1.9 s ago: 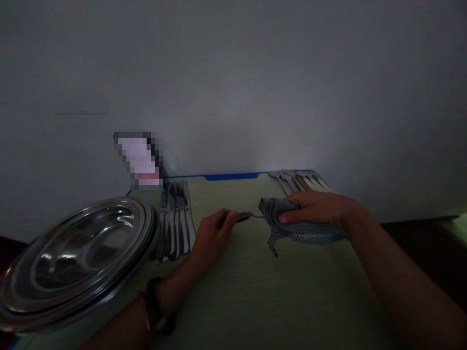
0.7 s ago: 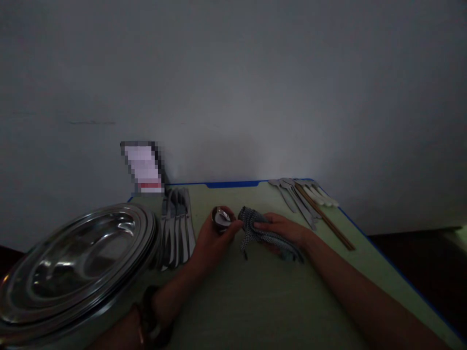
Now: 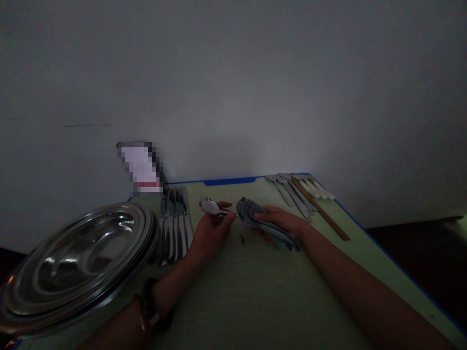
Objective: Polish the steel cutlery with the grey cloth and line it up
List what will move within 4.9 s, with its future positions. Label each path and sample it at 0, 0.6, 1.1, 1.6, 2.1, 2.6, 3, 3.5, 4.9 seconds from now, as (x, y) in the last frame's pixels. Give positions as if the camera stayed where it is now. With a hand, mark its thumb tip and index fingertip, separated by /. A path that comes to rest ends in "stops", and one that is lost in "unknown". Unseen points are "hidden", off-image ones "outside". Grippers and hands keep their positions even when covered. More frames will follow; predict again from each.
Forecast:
grey cloth: (261, 223) (258, 230) (248, 234) (251, 232) (252, 237) (252, 235) (262, 196) (251, 215) (251, 206)
steel spoon: (228, 213) (224, 212) (219, 208) (219, 210) (215, 210) (208, 211) (227, 227) (236, 235) (242, 230)
left hand: (235, 214)/(231, 207) (228, 211)/(230, 216) (226, 210)/(229, 213) (220, 203)/(225, 212) (216, 202)/(218, 213) (206, 199)/(211, 211) (229, 214)/(232, 232) (242, 222)/(241, 242) (249, 233)/(248, 246)
right hand: (253, 215)/(251, 223) (248, 223)/(247, 230) (235, 223)/(239, 233) (238, 217)/(240, 227) (237, 229)/(238, 236) (241, 227)/(243, 233) (267, 190)/(260, 187) (257, 196)/(247, 205) (256, 193)/(247, 198)

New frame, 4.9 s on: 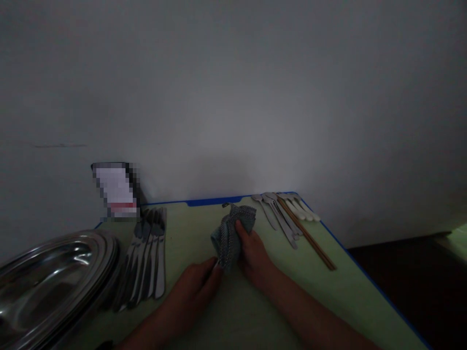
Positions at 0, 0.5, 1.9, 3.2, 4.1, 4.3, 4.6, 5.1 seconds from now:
grey cloth: (231, 234) (235, 230) (234, 235) (240, 231) (248, 224) (250, 223) (239, 233) hidden
steel spoon: (219, 265) (217, 254) (219, 264) (223, 264) (233, 258) (231, 260) (222, 275) hidden
left hand: (226, 269)/(225, 285) (219, 259)/(212, 287) (222, 265)/(221, 284) (225, 274)/(221, 298) (228, 277)/(226, 297) (228, 278)/(227, 294) (227, 277)/(222, 288) (221, 265)/(218, 278)
right hand: (236, 221)/(229, 225) (242, 216)/(237, 218) (236, 224)/(229, 228) (239, 221)/(234, 232) unknown

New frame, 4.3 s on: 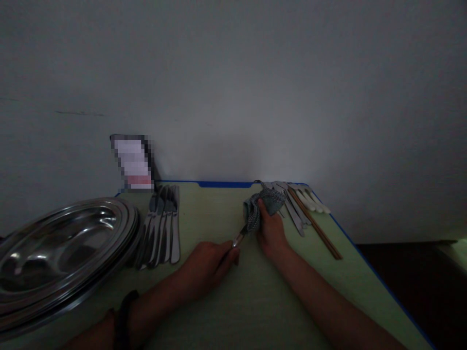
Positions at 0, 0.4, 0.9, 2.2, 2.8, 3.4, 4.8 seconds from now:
grey cloth: (259, 207) (248, 215) hidden (252, 205) (246, 206) (248, 208) (213, 216)
steel spoon: (240, 237) (231, 249) hidden (233, 234) (234, 239) (235, 236) (267, 196)
left hand: (237, 253)/(235, 266) (236, 252)/(231, 260) (232, 240)/(228, 251) (234, 246)/(230, 263) (234, 251)/(230, 262) (236, 247)/(230, 268) (237, 235)/(243, 246)
right hand: (261, 199)/(254, 202) (247, 207)/(240, 214) unknown

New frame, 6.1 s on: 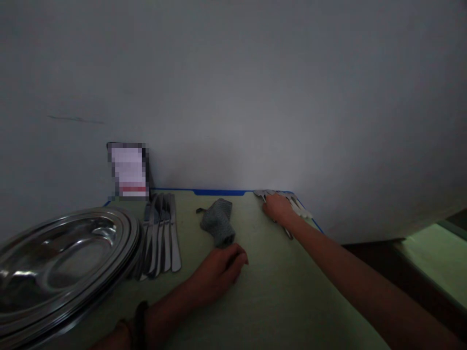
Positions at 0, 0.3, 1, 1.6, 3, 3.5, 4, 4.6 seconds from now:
grey cloth: (218, 221) (218, 221) (218, 221) (218, 221) (242, 224) (266, 205) (271, 197) (243, 205)
steel table knife: hidden hidden hidden hidden hidden (219, 224) (218, 244) (225, 254)
left hand: (246, 256)/(246, 268) (245, 255)/(245, 266) (201, 252)/(186, 231) (196, 249)/(186, 229) unknown
right hand: (267, 203)/(267, 204) (257, 206)/(261, 202) (239, 239)/(226, 224) (233, 233)/(225, 221) (246, 226)/(242, 223) (268, 206)/(267, 203) (268, 206)/(266, 202) (245, 214)/(245, 206)

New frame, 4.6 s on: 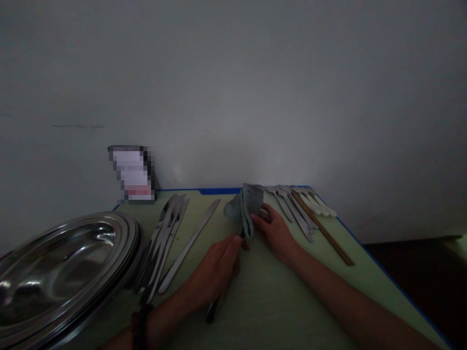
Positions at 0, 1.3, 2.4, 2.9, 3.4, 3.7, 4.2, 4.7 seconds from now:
grey cloth: (245, 207) (257, 209) (274, 207) (269, 205) (279, 211) (266, 223) (283, 212) (277, 215)
steel table knife: (231, 262) (246, 245) (255, 243) (253, 241) (255, 245) (250, 246) (257, 249) (253, 250)
left hand: (239, 236)/(249, 251) (251, 254)/(248, 268) (249, 259)/(255, 253) (249, 258)/(253, 261) (248, 262)/(253, 267) (249, 259)/(253, 265) (246, 262)/(252, 267) (246, 259)/(249, 259)
right hand: (252, 215)/(253, 205) (265, 201)/(261, 203) (278, 200)/(276, 200) (275, 200)/(273, 195) (282, 200)/(277, 205) (269, 208)/(263, 217) (291, 200)/(285, 203) (282, 205)/(275, 210)

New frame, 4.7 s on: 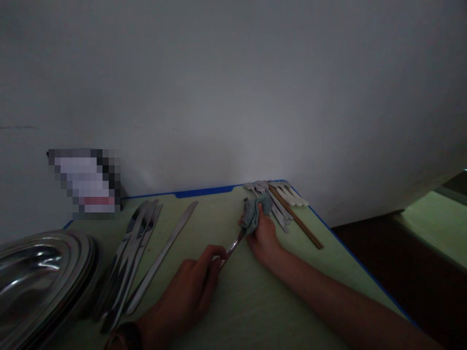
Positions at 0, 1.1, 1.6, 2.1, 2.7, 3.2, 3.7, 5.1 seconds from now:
grey cloth: (253, 213) (242, 207) (241, 210) (248, 214) (256, 215) (252, 213) (233, 215) (234, 210)
steel table knife: (230, 252) (226, 243) (232, 247) (234, 248) (250, 250) (246, 238) (236, 226) (238, 216)
left hand: (221, 263)/(226, 262) (221, 255)/(225, 255) (229, 270)/(233, 270) (230, 269)/(234, 270) (238, 319)/(241, 296) (235, 274)/(231, 283) (231, 264)/(227, 279) (226, 250)/(224, 261)
right hand: (257, 203)/(251, 208) (252, 198)/(242, 198) (254, 194)/(242, 198) (254, 196)/(246, 202) (262, 197)/(257, 208) (256, 198)/(251, 206) (234, 209)/(228, 213) (238, 206)/(239, 200)

